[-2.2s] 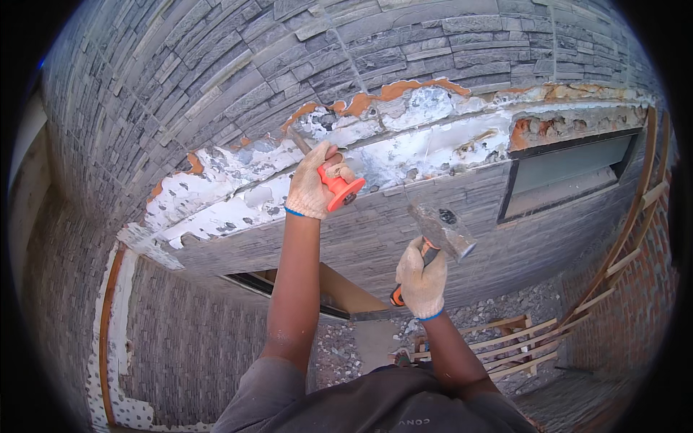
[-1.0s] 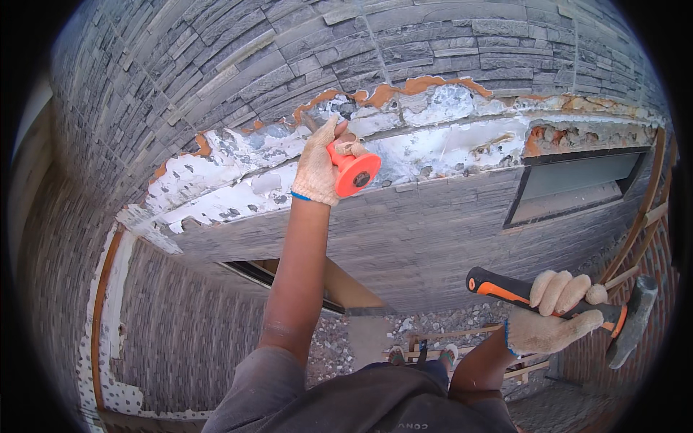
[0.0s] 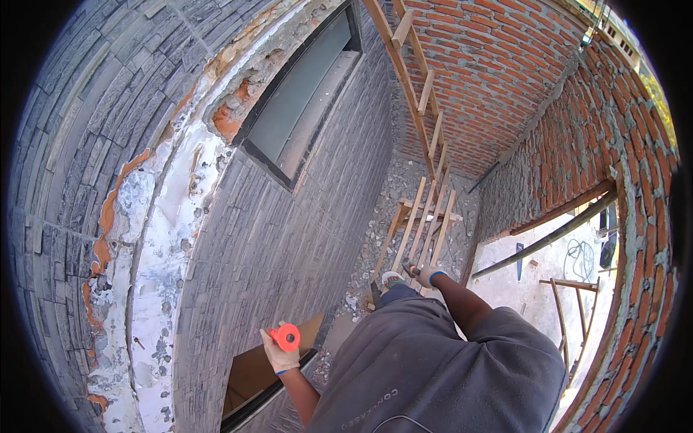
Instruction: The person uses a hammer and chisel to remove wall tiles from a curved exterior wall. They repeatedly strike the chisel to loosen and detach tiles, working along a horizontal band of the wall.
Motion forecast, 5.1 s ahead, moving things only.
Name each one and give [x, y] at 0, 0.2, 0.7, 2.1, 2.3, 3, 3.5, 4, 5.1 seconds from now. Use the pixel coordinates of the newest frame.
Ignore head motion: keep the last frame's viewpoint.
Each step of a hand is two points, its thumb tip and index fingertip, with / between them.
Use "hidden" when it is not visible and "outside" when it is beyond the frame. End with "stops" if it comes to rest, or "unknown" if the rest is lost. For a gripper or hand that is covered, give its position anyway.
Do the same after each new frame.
chisel with orange hand guard: [284, 337] [329, 377] [307, 351] [330, 291] [353, 322] [141, 316] [131, 301] stops
hammer with black and orange handle: [416, 272] [476, 303] [444, 247] [424, 235] [420, 240] [382, 254] [361, 255] [320, 216] [359, 159]
left hand: [265, 330]/[275, 331] [335, 367]/[334, 374] [314, 343]/[313, 350] [315, 279]/[327, 269] [341, 311]/[346, 308] [113, 313]/[133, 308] [100, 293]/[118, 296] [97, 299]/[116, 310] [93, 305]/[110, 308]
right hand: [416, 279]/[421, 277] [471, 305]/[473, 305] [442, 255]/[451, 252] [425, 242]/[431, 240] [424, 247]/[429, 246] [383, 262]/[392, 259] [356, 263]/[365, 258] [323, 219]/[303, 211] [416, 143]/[348, 129]

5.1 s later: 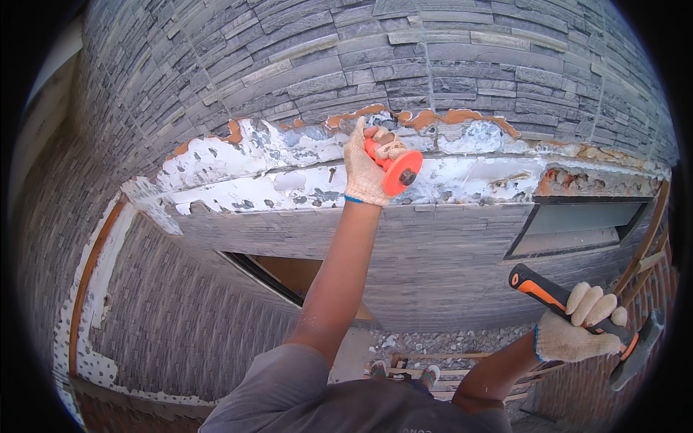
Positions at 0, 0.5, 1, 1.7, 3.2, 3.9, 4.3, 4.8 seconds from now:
chisel with orange hand guard: [387, 162] [383, 172] [367, 177] [368, 179] [377, 175] [377, 174] [369, 181] [375, 180]
hammer with black and orange handle: [596, 322] [577, 288] [411, 256] [414, 241] [449, 250] [537, 269] [539, 322] [549, 313]
left hand: [361, 118]/[372, 140] [363, 129]/[371, 154] [361, 135]/[363, 158] [355, 139]/[358, 161] [360, 126]/[366, 150] [362, 128]/[368, 144] [363, 135]/[371, 145] [371, 134]/[378, 144]
right hand: [612, 347]/[610, 305] [576, 308]/[567, 273] [397, 261]/[400, 257] [421, 266]/[416, 262] [429, 256]/[428, 249] [519, 276]/[501, 258] [551, 347]/[548, 305] [550, 340]/[547, 297]

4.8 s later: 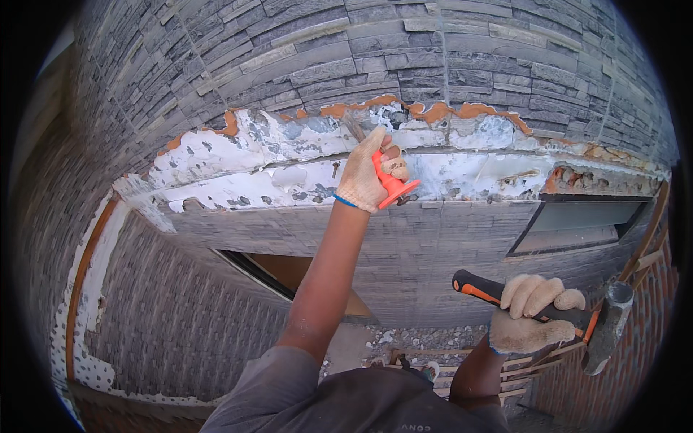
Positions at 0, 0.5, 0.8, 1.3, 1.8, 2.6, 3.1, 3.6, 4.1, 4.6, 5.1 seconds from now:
chisel with orange hand guard: [382, 175] [374, 173] [377, 173] [372, 172] [373, 173] [385, 363] [418, 366] [429, 388] [437, 386] [411, 368] [408, 344]
hammer with black and orange handle: [565, 315] [441, 253] [576, 303] [494, 304] [564, 308] [500, 338] [487, 342] [495, 359] [503, 376] hidden hidden
left hand: [379, 127]/[385, 138] [374, 126]/[378, 139] [368, 123]/[369, 144] [362, 121]/[365, 139] [369, 124]/[372, 140] [395, 355]/[396, 355] [425, 367]/[416, 358] [430, 393]/[434, 386] [434, 393]/[433, 387] [421, 377]/[417, 366] [420, 357]/[416, 344]
right hand: [566, 342]/[564, 300] [424, 254]/[418, 252] [588, 317]/[582, 286] [505, 331]/[495, 283] [577, 324]/[571, 290] [482, 377]/[489, 376] [477, 341]/[482, 347] [497, 389]/[504, 393] [497, 381]/[503, 387] [464, 365]/[472, 369] [458, 355]/[463, 360]

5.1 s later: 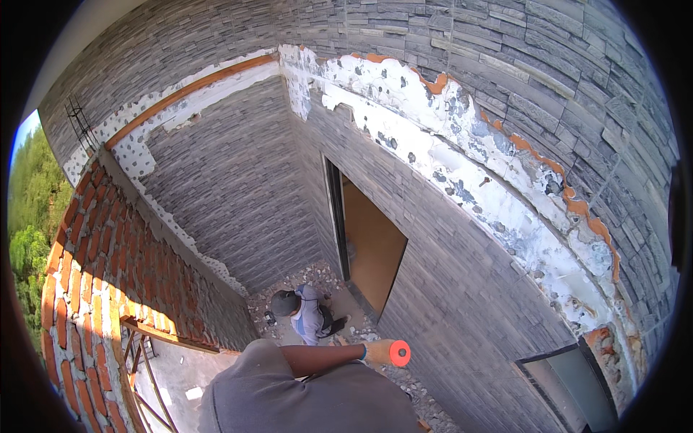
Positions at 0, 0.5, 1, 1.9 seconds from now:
chisel with orange hand guard: [397, 353] [392, 366] [431, 341] [413, 356]
left hand: [394, 370]/[402, 359] [389, 381]/[394, 374] [429, 353]/[440, 339] [405, 370]/[413, 363]
right hand: [411, 398]/[410, 405] [413, 403]/[412, 407] [413, 408]/[413, 410] [440, 376]/[443, 374]

